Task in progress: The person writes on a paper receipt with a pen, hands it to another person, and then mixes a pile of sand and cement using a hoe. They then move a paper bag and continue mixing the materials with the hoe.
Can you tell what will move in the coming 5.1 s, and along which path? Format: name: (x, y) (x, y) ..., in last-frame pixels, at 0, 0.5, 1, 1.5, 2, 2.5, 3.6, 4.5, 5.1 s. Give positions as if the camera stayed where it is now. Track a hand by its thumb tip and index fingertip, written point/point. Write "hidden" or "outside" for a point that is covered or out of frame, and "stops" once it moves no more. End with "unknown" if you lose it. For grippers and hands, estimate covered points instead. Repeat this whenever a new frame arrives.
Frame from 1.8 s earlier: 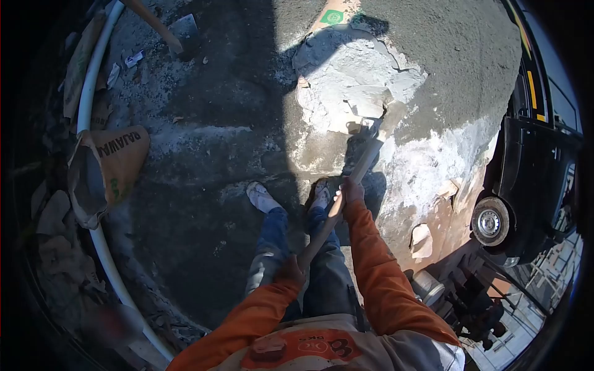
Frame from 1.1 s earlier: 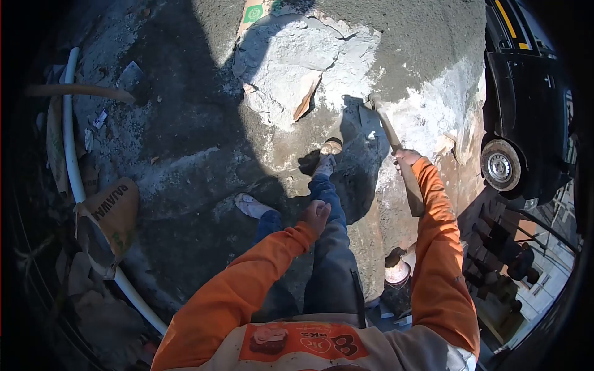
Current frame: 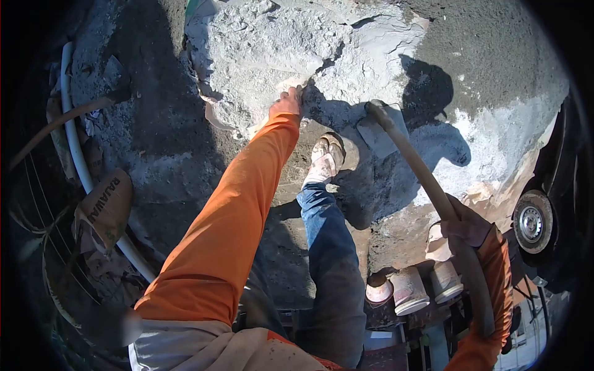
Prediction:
wooden-handled hoe: (429, 181) (411, 175) (391, 176) (377, 175) (374, 215) (388, 215) (408, 206) (408, 199) (413, 210)
torn brown paper cement bag half: (290, 83) (205, 133) (167, 170) (166, 197) (146, 221) (175, 250) hidden hidden hidden
left hand: (296, 97)/(291, 95) (186, 134)/(186, 137) (134, 185)/(146, 181) (158, 227)/(160, 223) (143, 249)/(142, 248) (179, 276)/(176, 273) (173, 279)/(170, 274) (114, 253)/(115, 250) (76, 278)/(78, 277)
right hand: (445, 226)/(439, 198) (399, 238)/(400, 216) (352, 241)/(357, 229) (326, 231)/(335, 229) (335, 319)/(343, 310) (354, 344)/(370, 334) (399, 335)/(420, 326) (445, 324)/(446, 319) (418, 356)/(429, 344)

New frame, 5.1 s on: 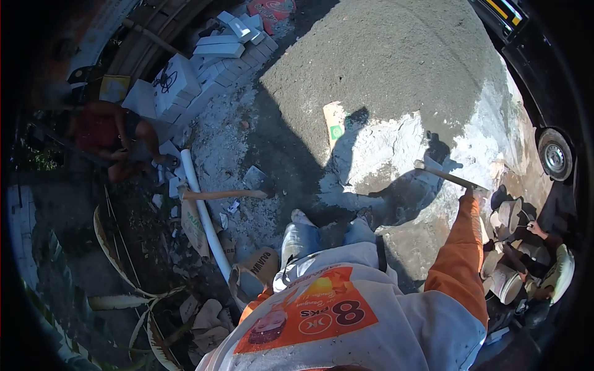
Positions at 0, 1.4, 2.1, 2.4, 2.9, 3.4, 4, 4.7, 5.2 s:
wooden-handled hoe: (447, 176) (450, 152) stops
torn paper cement bag with green print: (335, 126) (335, 126) (335, 126) (335, 126) (336, 121) (337, 121) (339, 118) (367, 109) (402, 59)
left hand: (278, 278)/(278, 280) (239, 130)/(239, 131) (239, 75)/(238, 77) (248, 77)/(248, 77) (280, 51)/(282, 46) (297, 47)/(303, 45) (291, 48)/(296, 47) (293, 43)/(296, 42) (299, 36)/(301, 35)
right hand: (468, 187)/(474, 190) (326, 193)/(329, 197) (295, 163)/(294, 170) (320, 132)/(319, 136) (343, 129)/(344, 137) (345, 127)/(343, 131) (354, 126)/(352, 135) (363, 101)/(357, 108) (405, 59)/(406, 64)

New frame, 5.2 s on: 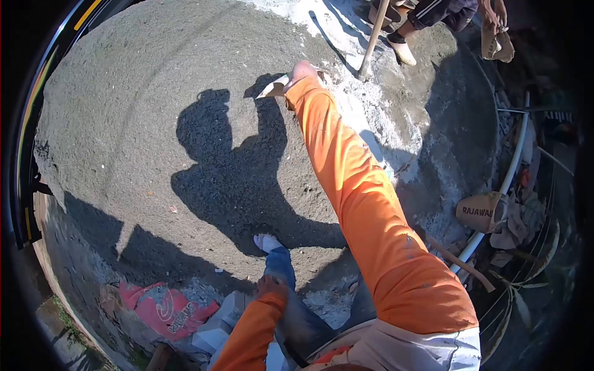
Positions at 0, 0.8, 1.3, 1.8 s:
torn paper cement bag with green print: (283, 88) (347, 127) (350, 127) (471, 154)
left hand: (280, 280)/(270, 277) (300, 271)/(289, 270) (297, 288)/(286, 285) (304, 287)/(297, 286)
right hand: (294, 81)/(298, 79) (362, 149)/(359, 158) (369, 128)/(367, 132) (484, 192)/(477, 195)

